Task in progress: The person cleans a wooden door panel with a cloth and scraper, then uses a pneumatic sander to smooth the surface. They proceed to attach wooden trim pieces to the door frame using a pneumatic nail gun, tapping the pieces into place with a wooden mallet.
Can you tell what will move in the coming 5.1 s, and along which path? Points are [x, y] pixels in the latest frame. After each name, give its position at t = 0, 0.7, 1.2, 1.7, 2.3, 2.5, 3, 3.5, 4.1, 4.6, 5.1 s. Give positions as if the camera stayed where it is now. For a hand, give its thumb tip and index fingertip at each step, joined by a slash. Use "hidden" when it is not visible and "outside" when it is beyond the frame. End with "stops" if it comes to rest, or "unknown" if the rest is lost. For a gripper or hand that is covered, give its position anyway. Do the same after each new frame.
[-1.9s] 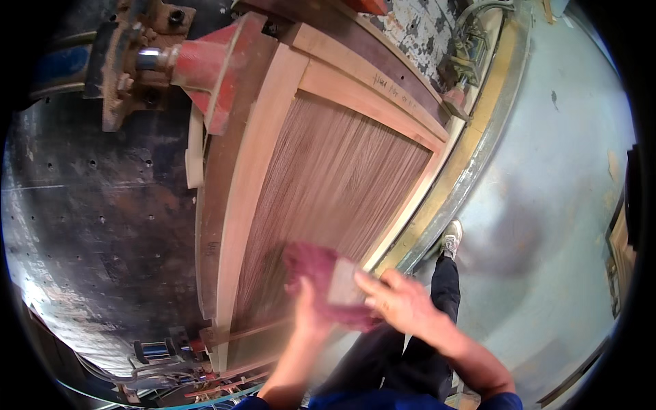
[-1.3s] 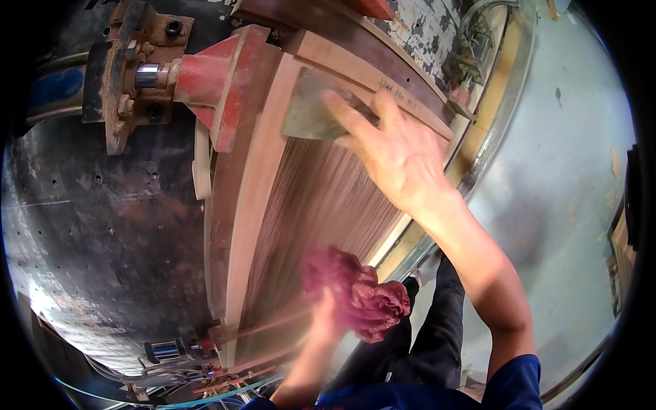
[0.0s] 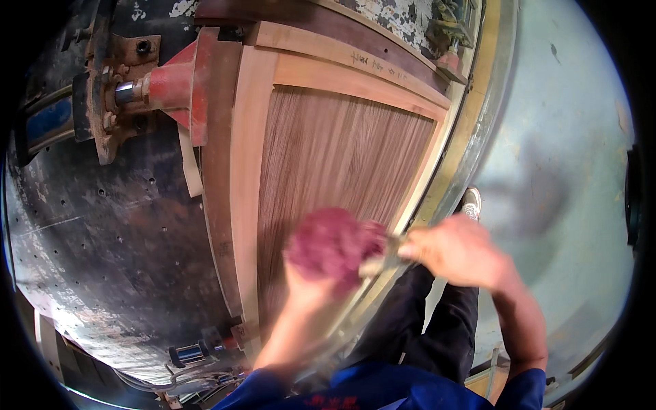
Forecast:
maroon cloth rag: [330, 247] [348, 265] [290, 266] [305, 280] [271, 261] [238, 268] [231, 262] [229, 262] [231, 266] [226, 276] [218, 263]
metal scraper: [383, 256] [379, 99] [364, 167] [297, 119] [331, 252] [319, 266] [285, 104] [279, 167] [293, 136] [303, 267] [287, 122]
left hand: [354, 260]/[332, 220] [353, 273]/[333, 243] [270, 277]/[287, 251] [283, 292]/[303, 274] [270, 279]/[262, 257] [240, 268]/[224, 249] [236, 263]/[216, 248] [241, 257]/[219, 251] [232, 265]/[221, 257] [218, 273]/[207, 254] [214, 270]/[199, 249]
right hand: [412, 250]/[418, 252] [394, 98]/[410, 121] [387, 171]/[401, 193] [321, 118]/[345, 132] [356, 265]/[367, 258] [360, 269]/[368, 268] [303, 117]/[293, 146] [301, 179]/[308, 203] [336, 160]/[326, 138] [326, 275]/[328, 269] [320, 142]/[334, 149]

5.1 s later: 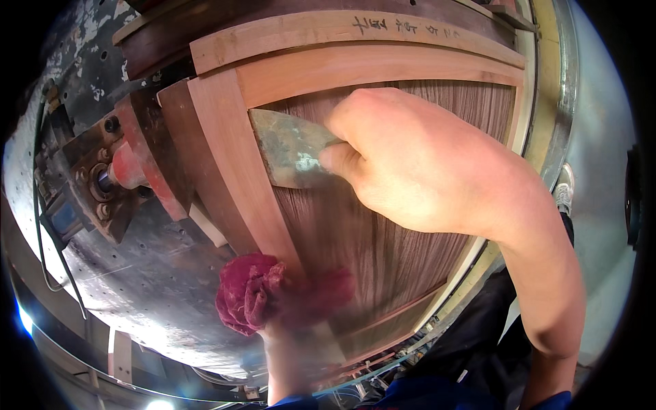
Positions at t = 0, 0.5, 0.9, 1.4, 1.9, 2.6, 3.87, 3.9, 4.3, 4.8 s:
maroon cloth rag: [272, 294] [277, 293] [284, 289] [279, 292] [275, 295] [270, 299] [274, 297] [275, 298] [293, 280] outside
metal scraper: [293, 150] [320, 98] [344, 93] [304, 137] [313, 166] [364, 160] [296, 106] [304, 90] [414, 96] [480, 402]
left hand: [267, 302]/[252, 281] [292, 301]/[268, 283] [284, 292]/[265, 274] [275, 297]/[259, 273] [274, 302]/[259, 274] [264, 307]/[255, 272] [283, 304]/[255, 275] [285, 304]/[255, 275] [298, 292]/[259, 266] outside
right hand: [346, 167]/[371, 171] [354, 150]/[385, 181] [369, 83]/[406, 110] [360, 176]/[350, 160] [369, 192]/[366, 170] [413, 194]/[412, 181] [331, 104]/[377, 130] [340, 89]/[387, 126] [441, 89]/[467, 130] outside

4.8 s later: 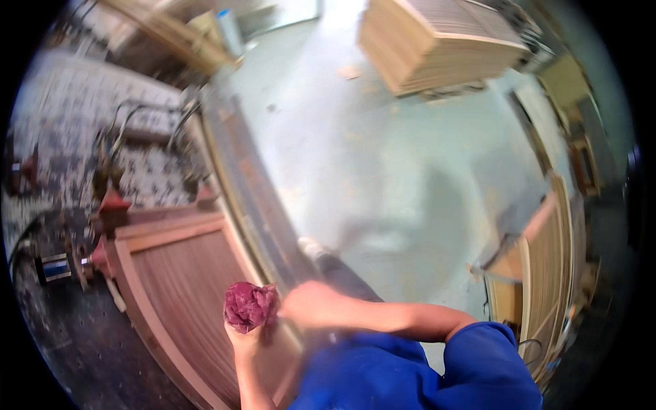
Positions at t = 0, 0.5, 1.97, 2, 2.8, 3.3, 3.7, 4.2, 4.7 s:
maroon cloth rag: [250, 305] [405, 348] [502, 408] outside outside [543, 378] [549, 356] stops
metal scraper: [255, 297] [419, 353] hidden hidden hidden [521, 396] [530, 377] stops
left hand: [267, 309]/[249, 293] [413, 350]/[408, 330] [552, 385]/[557, 382] [555, 384]/[561, 381] [542, 408]/[552, 398] [542, 380]/[545, 375] [545, 363]/[547, 362] [544, 363]/[546, 358] [550, 357]/[550, 353]
right hand: [286, 316]/[301, 313] [425, 362]/[426, 360] [502, 408]/outside [500, 409]/outside outside [520, 397]/[519, 395] [527, 382]/[528, 379] [522, 383]/[518, 385] [523, 382]/[520, 385]

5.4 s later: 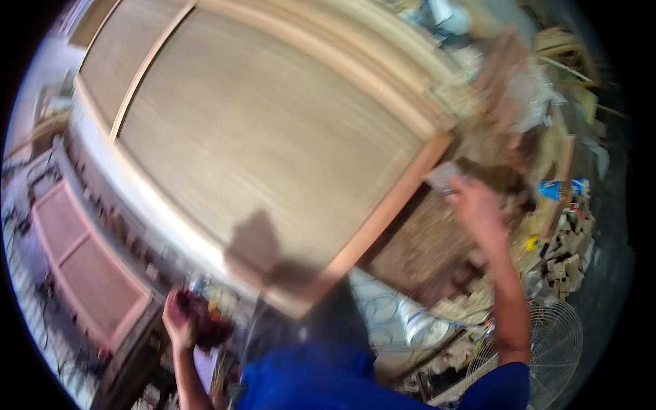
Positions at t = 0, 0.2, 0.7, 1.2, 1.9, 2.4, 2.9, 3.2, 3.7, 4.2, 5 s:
maroon cloth rag: [203, 320] [198, 329] [188, 333] [145, 295] [98, 199] [112, 177] [103, 171] [107, 147] [111, 160] [98, 158] [107, 183]
metal scraper: [444, 178] [376, 256] [319, 307] [169, 267] [127, 140] [129, 140] [107, 165] [119, 144] [124, 132] [102, 144] [118, 121]
left hand: [193, 304]/[188, 295] [191, 318]/[187, 305] [184, 323]/[180, 311] [147, 288]/[149, 278] [100, 193]/[105, 186] [109, 167]/[115, 159] [104, 170]/[109, 162] [111, 139]/[108, 140] [126, 140]/[126, 133] [102, 153]/[103, 150] [107, 182]/[107, 182]
right hand: [453, 198]/[455, 181] [392, 282]/[386, 256] [332, 332]/[326, 312] [189, 290]/[174, 271] [128, 151]/[128, 138] [131, 150]/[131, 140] [110, 171]/[105, 170] [120, 154]/[118, 139] [121, 144]/[125, 124] [101, 139]/[108, 133] [118, 112]/[128, 105]

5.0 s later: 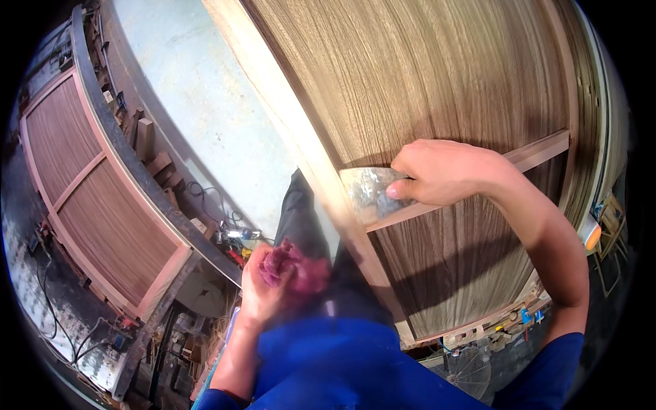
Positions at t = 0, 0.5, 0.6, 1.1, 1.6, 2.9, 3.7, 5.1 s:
maroon cloth rag: [293, 270] [293, 271] [292, 272] [294, 285] [281, 278] [342, 229] [425, 208] outside
metal scraper: [372, 193] [378, 170] [373, 175] [392, 260] [377, 247] [462, 204] [577, 190] outside
left hand: [292, 266]/[284, 259] [291, 269]/[282, 259] [289, 270]/[281, 258] [302, 272]/[292, 256] [285, 268]/[283, 249] [368, 215]/[357, 203] [447, 214]/[432, 195] outside
right hand: [396, 192]/[417, 187] [405, 180]/[427, 176] [397, 179]/[421, 177] [405, 278]/[409, 286] [386, 261]/[386, 273] [465, 228]/[454, 237] [560, 208]/[558, 198] outside

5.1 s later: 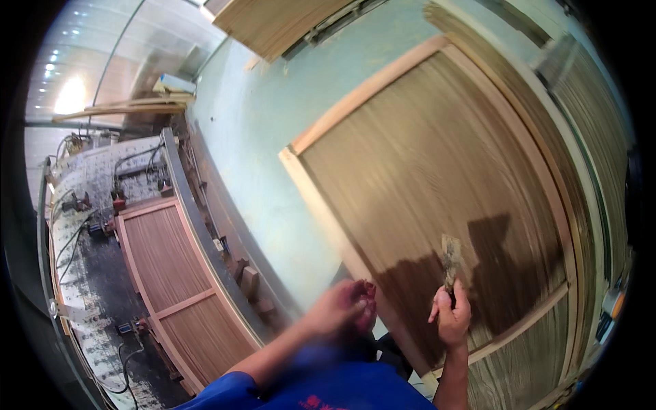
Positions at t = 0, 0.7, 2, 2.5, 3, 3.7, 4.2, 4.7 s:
maroon cloth rag: [362, 304] [288, 247] [323, 119] [344, 106] [328, 123] [394, 250] outside outside
metal scraper: [451, 258] [307, 165] [453, 64] [463, 42] [375, 112] [394, 397] outside hidden
left hand: [363, 300]/[369, 290] [289, 239]/[291, 230] [328, 120]/[328, 117] [357, 100]/[356, 107] [335, 116]/[339, 113] [358, 255]/[391, 221] outside unknown
right hand: [442, 293]/[436, 288] [323, 190]/[314, 169] [452, 77]/[456, 74] [462, 57]/[467, 52] [388, 121]/[393, 130] [376, 274]/[399, 261] outside outside

